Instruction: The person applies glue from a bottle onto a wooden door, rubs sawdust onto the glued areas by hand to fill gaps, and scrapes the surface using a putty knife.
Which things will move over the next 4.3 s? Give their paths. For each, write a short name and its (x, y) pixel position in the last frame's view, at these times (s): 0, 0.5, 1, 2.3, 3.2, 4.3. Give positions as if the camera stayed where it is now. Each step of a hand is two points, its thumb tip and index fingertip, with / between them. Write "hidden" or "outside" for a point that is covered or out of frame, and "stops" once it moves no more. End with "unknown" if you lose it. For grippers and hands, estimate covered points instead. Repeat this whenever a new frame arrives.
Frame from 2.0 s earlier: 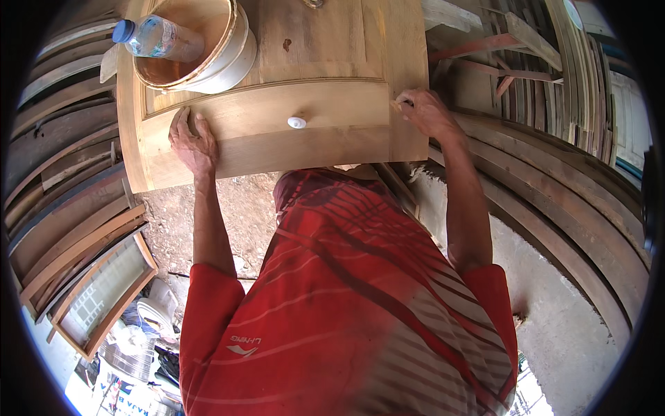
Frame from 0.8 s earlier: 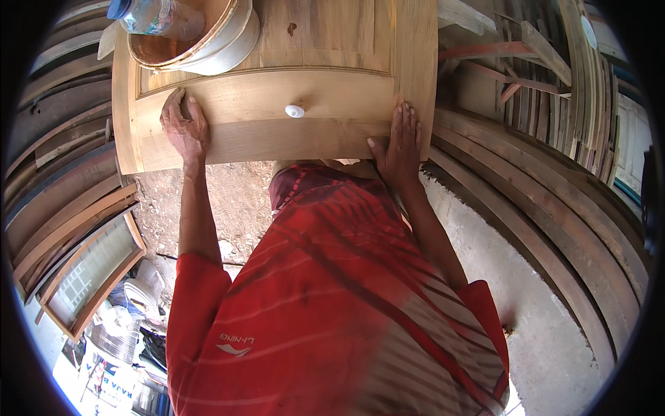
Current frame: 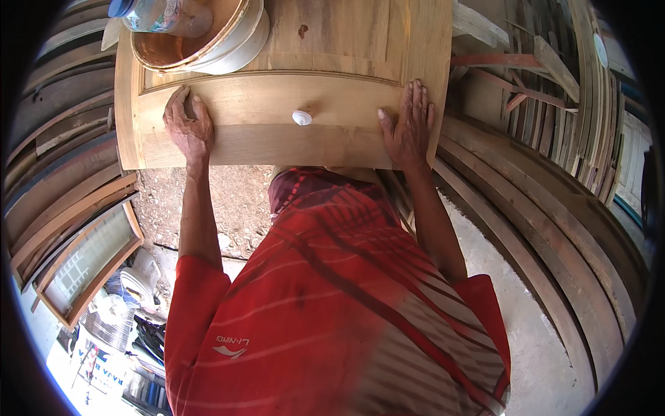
right hand: (380, 112)/(410, 84) (384, 105)/(414, 78) (385, 98)/(417, 69) (386, 91)/(421, 67) (394, 103)/(421, 76) (382, 119)/(414, 92)

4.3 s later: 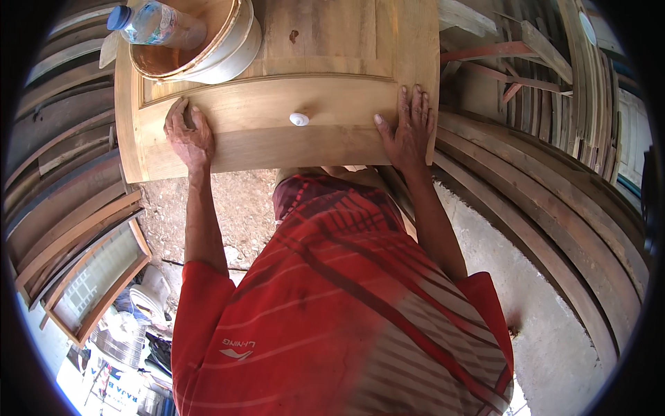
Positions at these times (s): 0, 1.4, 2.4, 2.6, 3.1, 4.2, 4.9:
right hand: (379, 117)/(407, 87) (376, 142)/(406, 111) (369, 148)/(406, 119) (368, 139)/(399, 109) (381, 148)/(404, 117) (363, 140)/(397, 105) (352, 144)/(371, 108)

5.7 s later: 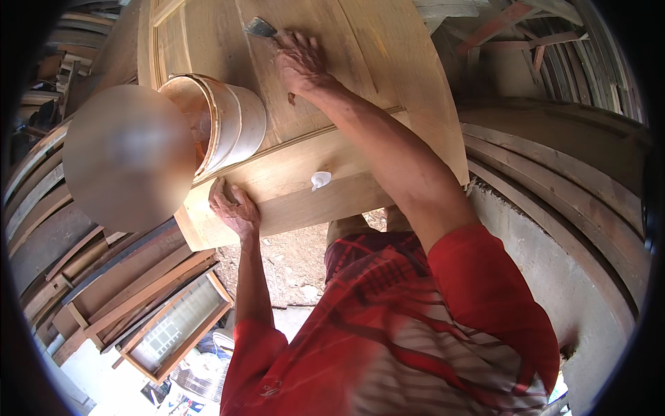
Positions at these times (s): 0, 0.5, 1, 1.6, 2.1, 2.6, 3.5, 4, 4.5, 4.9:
putty knife with wooden handle: (275, 36) (436, 170) (440, 160) (427, 107) (398, 103) (364, 104) (361, 116) (357, 117) (348, 108) (356, 94)
left hand: (234, 187)/(223, 179) (321, 229)/(312, 207) (417, 137)/(402, 98) (422, 153)/(408, 111) (271, 212)/(271, 204) (261, 205)/(259, 205) (244, 199)/(251, 209) (243, 201)/(251, 208) (245, 200)/(252, 207) (254, 198)/(258, 205)
right hand: (271, 53)/(274, 31) (435, 199)/(442, 173) (439, 190)/(442, 164) (431, 136)/(429, 111) (413, 126)/(403, 102) (389, 126)/(370, 99) (384, 131)/(365, 111) (379, 131)/(360, 113) (373, 121)/(354, 105) (376, 112)/(363, 93)

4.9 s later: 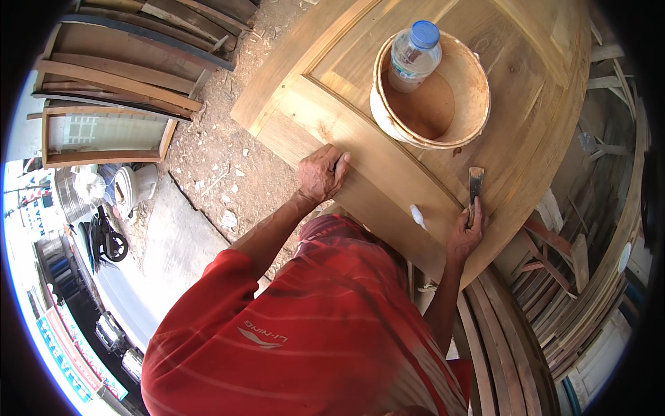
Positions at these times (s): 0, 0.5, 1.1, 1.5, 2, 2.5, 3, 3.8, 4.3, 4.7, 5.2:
putty knife with wooden handle: (475, 194) (473, 197) (471, 196) (466, 195) (467, 201) (466, 200) (465, 197) (489, 179) stops
left hand: (344, 154)/(339, 160) (344, 157)/(338, 161) (340, 150)/(331, 158) (340, 143)/(331, 148) stops
right hand: (465, 212)/(474, 196) (463, 212)/(476, 197) (461, 209)/(476, 196) (461, 211)/(471, 196) (466, 217)/(468, 200) (470, 216)/(469, 198) (469, 212)/(468, 198) (463, 192)/(471, 174) (443, 197)/(450, 171) (446, 195)/(450, 172) (444, 206)/(447, 181)

